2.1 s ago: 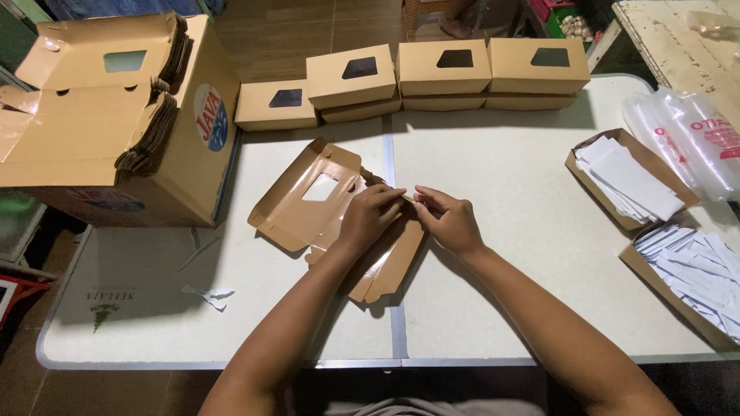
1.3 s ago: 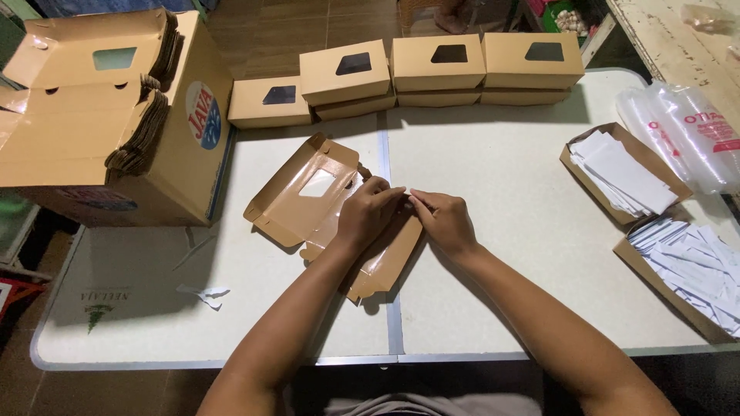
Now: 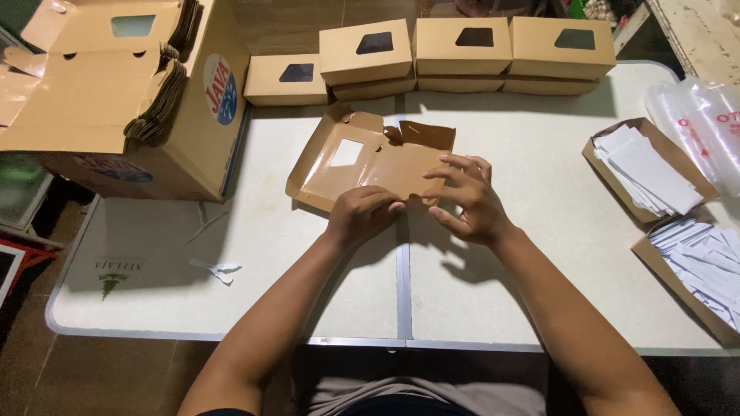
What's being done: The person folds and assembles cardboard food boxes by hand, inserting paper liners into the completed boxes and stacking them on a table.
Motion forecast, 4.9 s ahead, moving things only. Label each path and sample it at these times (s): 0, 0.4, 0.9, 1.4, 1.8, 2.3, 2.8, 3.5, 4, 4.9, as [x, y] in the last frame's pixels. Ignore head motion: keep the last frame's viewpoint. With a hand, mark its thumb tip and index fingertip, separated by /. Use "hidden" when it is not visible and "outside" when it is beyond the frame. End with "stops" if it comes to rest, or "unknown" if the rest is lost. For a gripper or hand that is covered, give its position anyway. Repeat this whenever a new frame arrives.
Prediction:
brown cardboard food box with window: [372, 165] [367, 164] [366, 165] [365, 165] [362, 164] [358, 165] [379, 163] [388, 153] [415, 145] [446, 179]
left hand: [404, 205]/[401, 201] [392, 190]/[396, 192] [405, 199]/[408, 202] [407, 197]/[409, 195] [408, 203]/[411, 197] [409, 214]/[404, 182] [403, 214]/[401, 184] [368, 175]/[392, 193] [392, 192]/[392, 171] [399, 208]/[398, 159]
right hand: [427, 211]/[426, 200] [433, 195]/[431, 197] [417, 205]/[431, 209] [416, 202]/[432, 195] [421, 206]/[431, 200] [416, 208]/[419, 196] [416, 209]/[419, 204] [418, 202]/[413, 207] [410, 211]/[411, 219] [435, 202]/[425, 201]

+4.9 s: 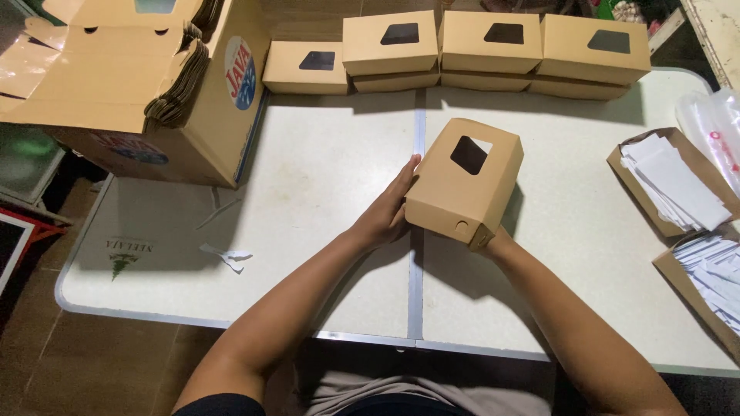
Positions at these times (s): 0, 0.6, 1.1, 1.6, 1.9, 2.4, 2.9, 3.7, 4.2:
brown cardboard food box with window: [465, 180] [463, 175] [450, 153] [385, 124] [407, 150] [409, 161] [396, 166] stops
left hand: [416, 207]/[417, 156] [415, 203]/[416, 154] [398, 193]/[412, 155] [342, 148]/[372, 141] [351, 148]/[374, 150] [357, 145]/[365, 141] [392, 174]/[380, 160] [426, 213]/[420, 205] [427, 213]/[417, 210]
right hand: [451, 202]/[440, 201] [448, 190]/[438, 190] [417, 213]/[414, 210] [457, 187]/[459, 160] [484, 160]/[466, 157] [467, 172]/[457, 177] [457, 184]/[452, 170] [432, 208]/[432, 186] [432, 202]/[430, 190]

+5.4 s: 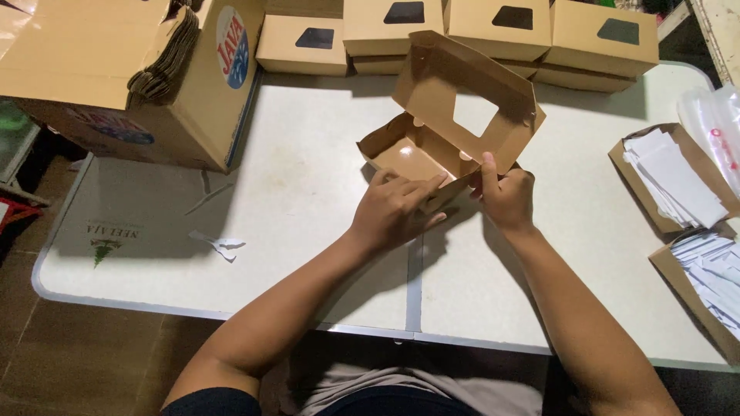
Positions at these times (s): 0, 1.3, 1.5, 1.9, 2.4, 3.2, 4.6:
brown cardboard food box with window: [449, 129] [391, 149] [379, 171] [373, 188] [371, 186] [365, 190] [470, 164]
left hand: [440, 214]/[442, 178] [429, 194]/[427, 188] [430, 197]/[432, 205] [429, 207]/[430, 207] [427, 200]/[429, 202] [427, 192]/[428, 191] [404, 173]/[407, 168]
right hand: [486, 156]/[477, 189] [465, 192]/[457, 187] [467, 198]/[458, 196] [454, 197]/[454, 197] [446, 196]/[447, 198] [432, 207]/[451, 172] [417, 204]/[428, 198]

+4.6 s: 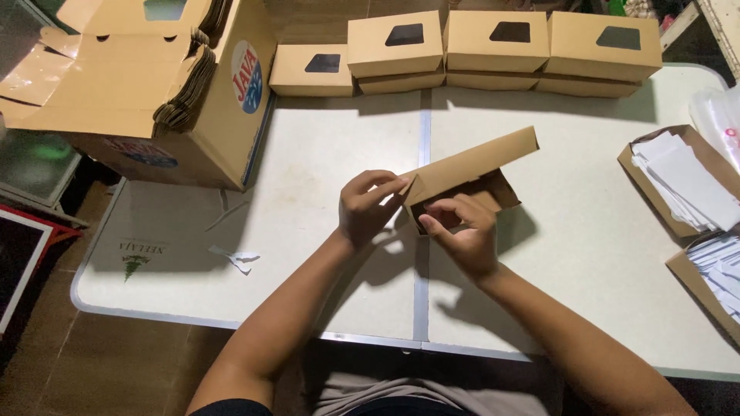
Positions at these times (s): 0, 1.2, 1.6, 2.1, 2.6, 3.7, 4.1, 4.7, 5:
brown cardboard food box with window: [468, 176] [471, 171] [473, 171] [465, 168] [462, 166] [431, 167] [424, 163] [423, 169] [422, 169]
left hand: [406, 187]/[408, 182] [423, 204]/[423, 200] [426, 205]/[427, 201] [430, 204]/[435, 199] [428, 212]/[420, 174] [392, 175]/[360, 148] [392, 177]/[357, 138] stops
right hand: [418, 215]/[429, 209] [433, 204]/[437, 213] [437, 200]/[444, 212] [446, 205]/[446, 204] [443, 202]/[446, 204] [415, 244]/[425, 221] [417, 247]/[419, 220] [640, 165]/[665, 160] [636, 176]/[655, 170]

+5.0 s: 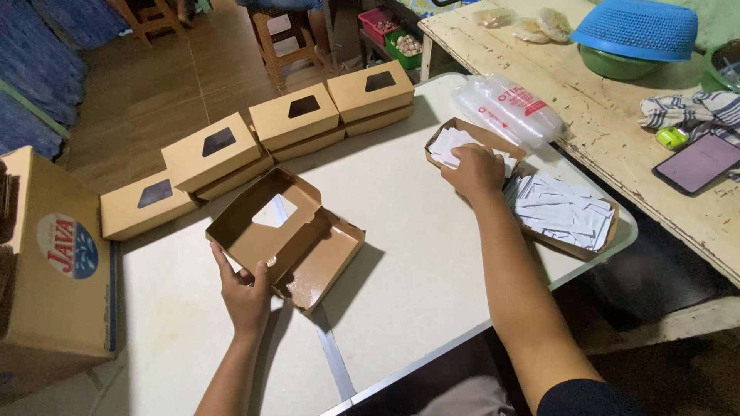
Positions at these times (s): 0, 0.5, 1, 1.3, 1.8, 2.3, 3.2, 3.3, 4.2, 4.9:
brown cardboard food box with window: [287, 239] [290, 237] [295, 231] [297, 233] [295, 236] [288, 242] [298, 241] [301, 237] [270, 228] [286, 233]
white paper liner sheet: [454, 147] [455, 148] [313, 270] [309, 275] [318, 275] stops
small white paper packet: hidden hidden hidden hidden hidden hidden [459, 164] [390, 200] [300, 275] hidden
left hand: [259, 265]/[210, 244] [266, 264]/[215, 241] [267, 261]/[221, 237] [267, 262]/[222, 238] [265, 261]/[225, 237] [260, 264]/[218, 239] [261, 261]/[218, 237] [268, 261]/[224, 235] [245, 259]/[204, 237] [228, 255]/[235, 237]
right hand: [444, 165]/[454, 154] [441, 133]/[444, 132] [311, 294]/[313, 288] [317, 313]/[319, 303] [329, 256]/[328, 246] [538, 156]/[550, 142] [442, 168]/[444, 161] [386, 203]/[384, 200] [319, 229]/[324, 209] [335, 241]/[333, 184]

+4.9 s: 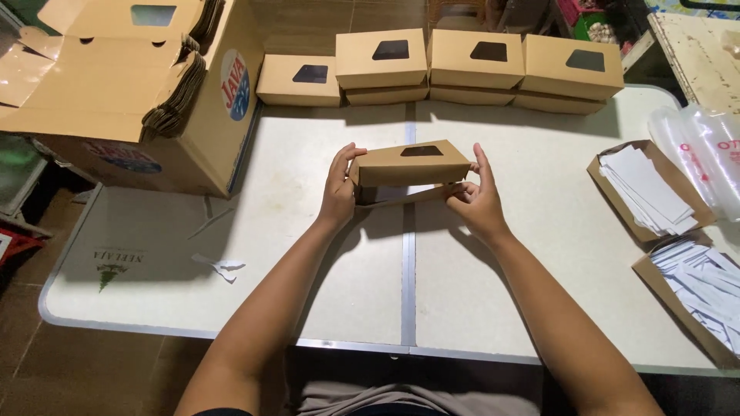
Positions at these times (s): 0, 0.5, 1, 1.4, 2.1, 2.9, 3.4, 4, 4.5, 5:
brown cardboard food box with window: [410, 171] [418, 167] [434, 165] [434, 171] [442, 174] [434, 184] [417, 198] [302, 19] [292, 45] [295, 61]
left hand: [353, 164]/[365, 151] [368, 179]/[377, 152] [390, 194]/[375, 150] [389, 199]/[383, 156] [393, 206]/[397, 168] [399, 210]/[390, 158] [379, 191]/[388, 159] [379, 195]/[389, 186] stops
right hand: [450, 202]/[478, 147] [446, 199]/[450, 176] [439, 198]/[439, 171] [425, 208]/[428, 177] [415, 208]/[424, 187] [411, 227]/[412, 175] [415, 243]/[420, 178] [328, 74]/outside [305, 77]/[289, 20] [306, 98]/[295, 57]

